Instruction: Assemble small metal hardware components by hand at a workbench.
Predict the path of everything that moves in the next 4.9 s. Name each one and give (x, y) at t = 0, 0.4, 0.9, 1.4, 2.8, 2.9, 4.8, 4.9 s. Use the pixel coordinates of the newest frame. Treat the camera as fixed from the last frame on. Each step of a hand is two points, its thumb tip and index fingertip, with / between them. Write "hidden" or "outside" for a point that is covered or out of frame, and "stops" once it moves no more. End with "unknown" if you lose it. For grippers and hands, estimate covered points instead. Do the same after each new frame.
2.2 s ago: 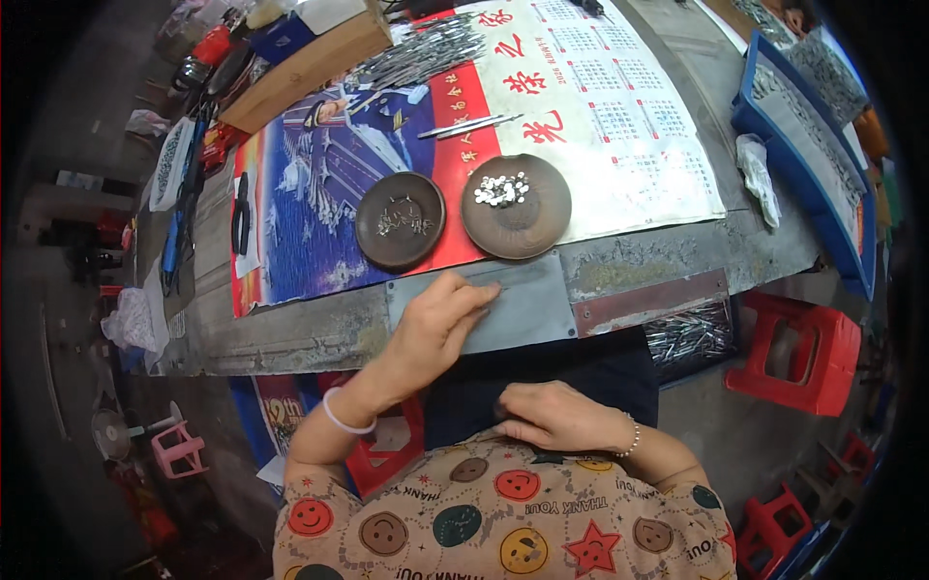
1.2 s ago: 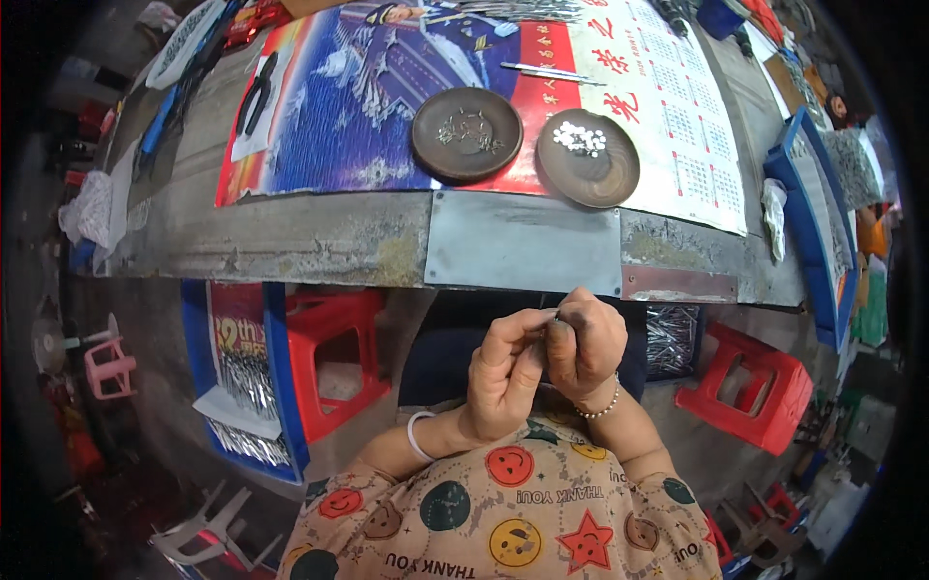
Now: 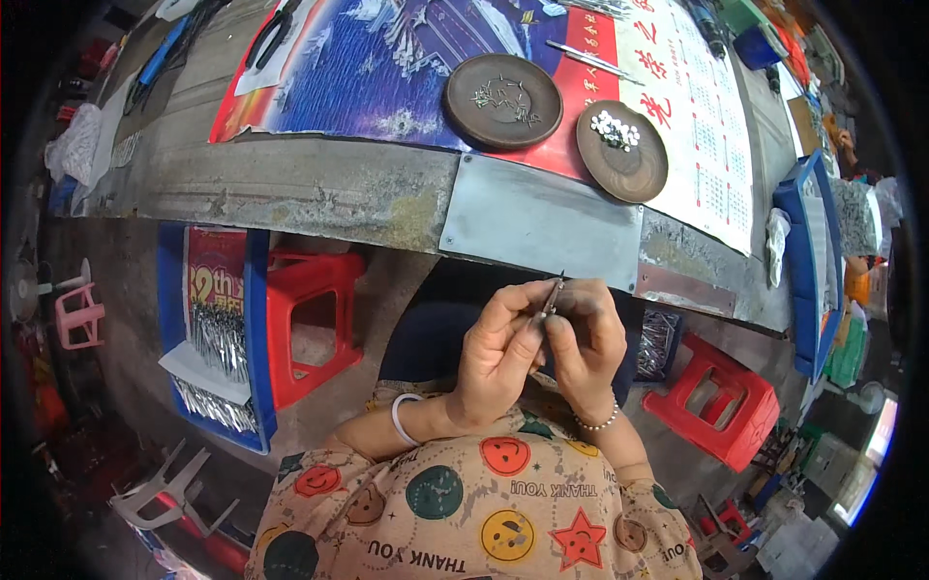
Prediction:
slim silver metal tool: (550, 299) (552, 301) (561, 319) (529, 316) hidden hidden hidden hidden
left hand: (542, 328)/(548, 286) (540, 320)/(551, 287) (541, 352)/(557, 304) (522, 343)/(533, 298) (314, 346)/(312, 323) (248, 343)/(247, 329) unknown
right hand: (547, 315)/(557, 302) (541, 309)/(553, 309) (551, 320)/(568, 313) (535, 331)/(540, 321) (473, 336)/(470, 323) (464, 341)/(466, 323) (482, 351)/(493, 333) (484, 351)/(498, 332)

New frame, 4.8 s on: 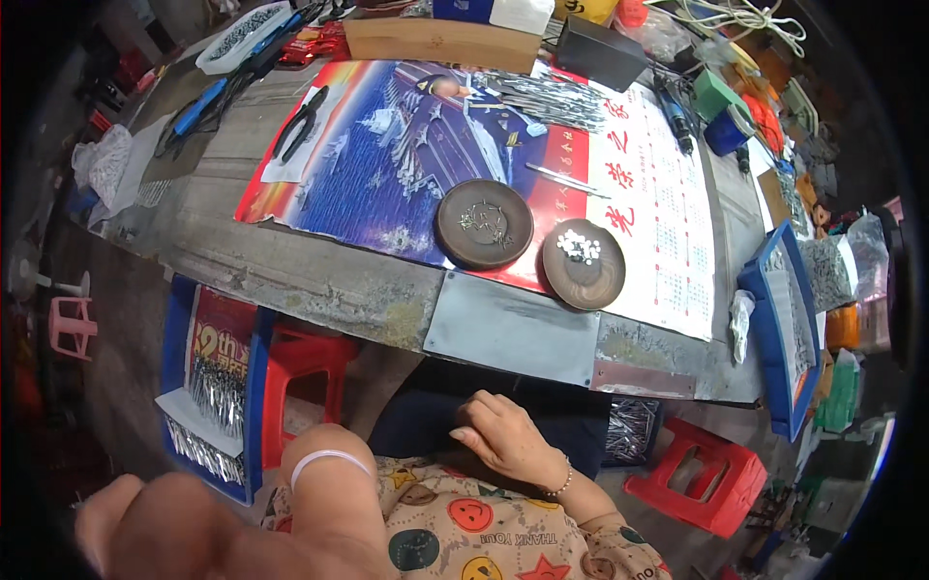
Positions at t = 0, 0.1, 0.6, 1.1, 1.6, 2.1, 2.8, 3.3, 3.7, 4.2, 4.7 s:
right hand: (456, 434)/(467, 419) (458, 434)/(470, 419) (456, 435)/(469, 419) (499, 437)/(511, 426) (495, 432)/(509, 420) (494, 463)/(495, 454) (485, 480)/(480, 459) (573, 468)/(568, 470) (387, 422)/(393, 435) (391, 448)/(400, 438) (428, 399)/(417, 373)

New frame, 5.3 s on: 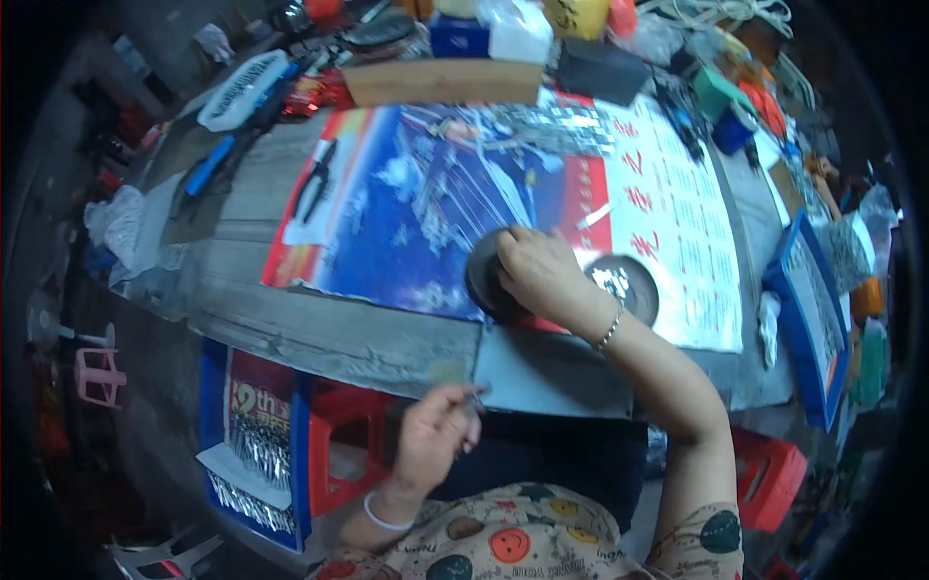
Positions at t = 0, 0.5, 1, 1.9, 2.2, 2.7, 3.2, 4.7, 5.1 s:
slim silver metal tool: (473, 397) (501, 428) (506, 435) (537, 453) (541, 459) (544, 466) (543, 453) (569, 426) (562, 421)
left hand: (468, 405)/(482, 387) (498, 432)/(514, 415) (504, 437)/(518, 417) (520, 461)/(524, 445) (519, 471)/(525, 461) (525, 473)/(531, 461) (527, 466)/(535, 452) (558, 431)/(565, 414) (551, 431)/(566, 411)
right hand: (509, 270)/(516, 256) (522, 267)/(526, 256) (535, 269)/(536, 257) (551, 417)/(555, 416) (548, 443)/(548, 451) (549, 460)/(556, 453) (556, 457)/(561, 448) (572, 444)/(585, 424) (638, 344)/(644, 331)

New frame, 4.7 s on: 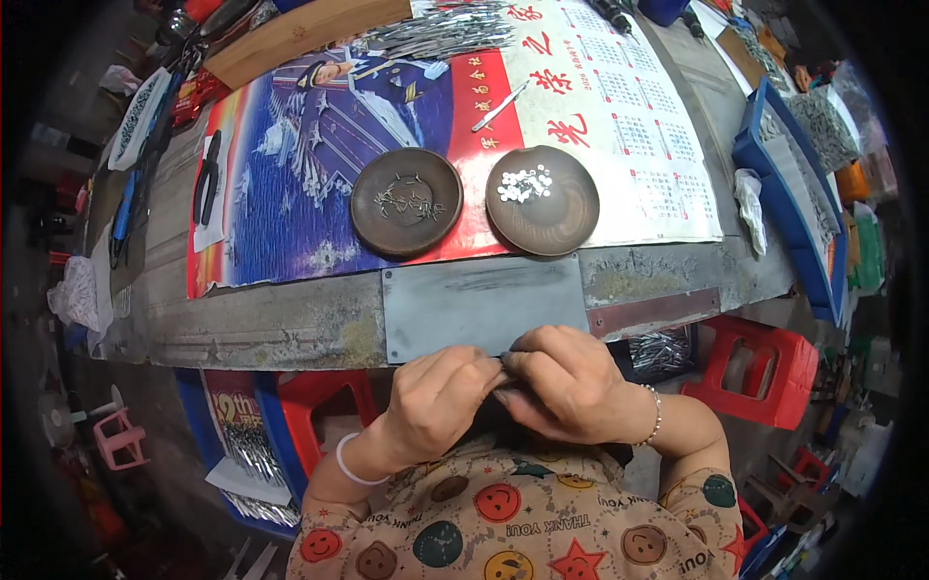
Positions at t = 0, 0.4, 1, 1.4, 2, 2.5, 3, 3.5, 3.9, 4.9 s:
slim silver metal tool: (504, 371) (494, 367) (503, 347) (493, 350) (479, 354) (499, 362) (520, 371) (483, 379) (450, 385) (524, 364)
left hand: (494, 378)/(493, 359) (486, 380)/(493, 355) (486, 362)/(497, 339) (473, 371)/(485, 356) (467, 363)/(477, 346) (481, 384)/(491, 362) (495, 382)/(504, 360) (453, 406)/(458, 390) (444, 398)/(448, 378) (522, 380)/(527, 361)
right hand: (514, 392)/(521, 368) (578, 251)/(581, 234) (571, 235)/(563, 220) (509, 368)/(509, 331) (430, 429)/(417, 407) (444, 317)/(439, 295) (427, 479)/(431, 460) (348, 377)/(332, 356) (499, 209)/(486, 198) (586, 250)/(578, 237)

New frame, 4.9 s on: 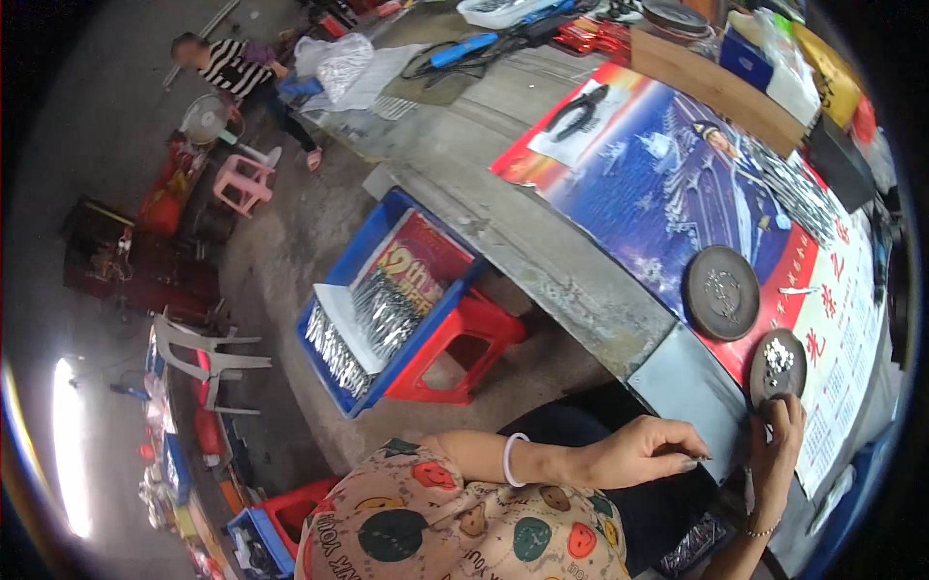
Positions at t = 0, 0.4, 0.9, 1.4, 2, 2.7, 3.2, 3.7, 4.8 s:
slim silver metal tool: (697, 458) (684, 449) (684, 463) (678, 471) (670, 473) (661, 478) (670, 470) (738, 419) (732, 418)
left hand: (687, 466)/(698, 458) (673, 450)/(697, 439) (662, 472)/(690, 457) (654, 488)/(680, 472) (647, 485)/(679, 469) (641, 484)/(657, 471) (655, 466)/(673, 457) (721, 410)/(737, 412) (712, 401)/(732, 412)
right hand: (763, 424)/(769, 412) (683, 485)/(699, 477) (672, 474)/(687, 472) (672, 477)/(683, 475) (648, 474)/(656, 478) (664, 478)/(727, 474) (680, 491)/(702, 490) (615, 466)/(623, 469) (605, 464)/(611, 462)

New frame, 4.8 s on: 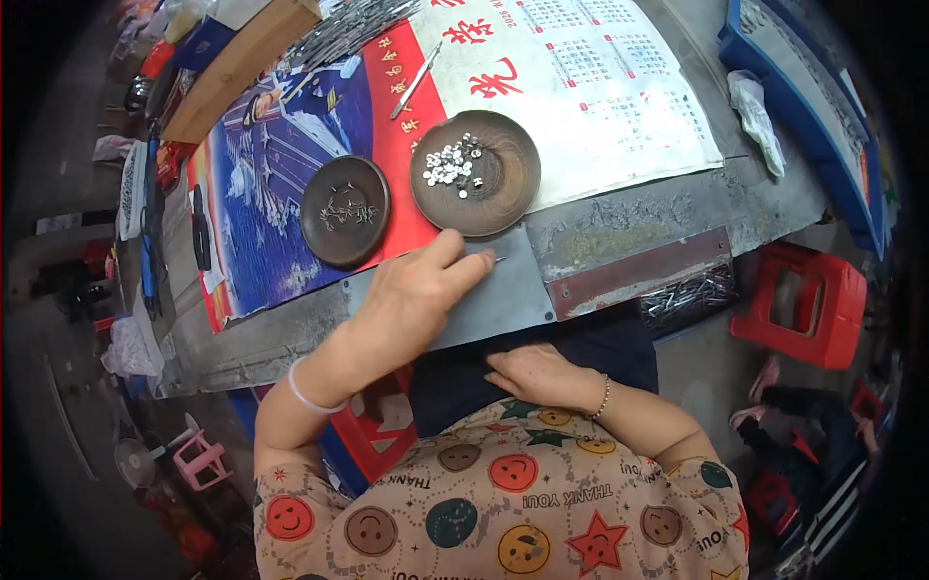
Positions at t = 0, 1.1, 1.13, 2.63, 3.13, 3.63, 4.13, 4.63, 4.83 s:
slim silver metal tool: (495, 260) (463, 382) (460, 386) (470, 372) (458, 367) (410, 392) hidden hidden hidden
left hand: (451, 282)/(484, 259) (462, 407)/(446, 375) (463, 409)/(445, 377) (468, 398)/(456, 367) (456, 396)/(444, 374) (415, 410)/(400, 389) (288, 440)/(285, 437) (242, 431)/(238, 422) (255, 374)/(251, 357)
right hand: (492, 383)/(501, 372) (451, 394)/(464, 385) (448, 396)/(462, 386) (469, 384)/(473, 372) (453, 379)/(458, 371) (448, 353)/(462, 360) (415, 399)/(431, 387) (437, 408)/(450, 393) (466, 413)/(486, 395)

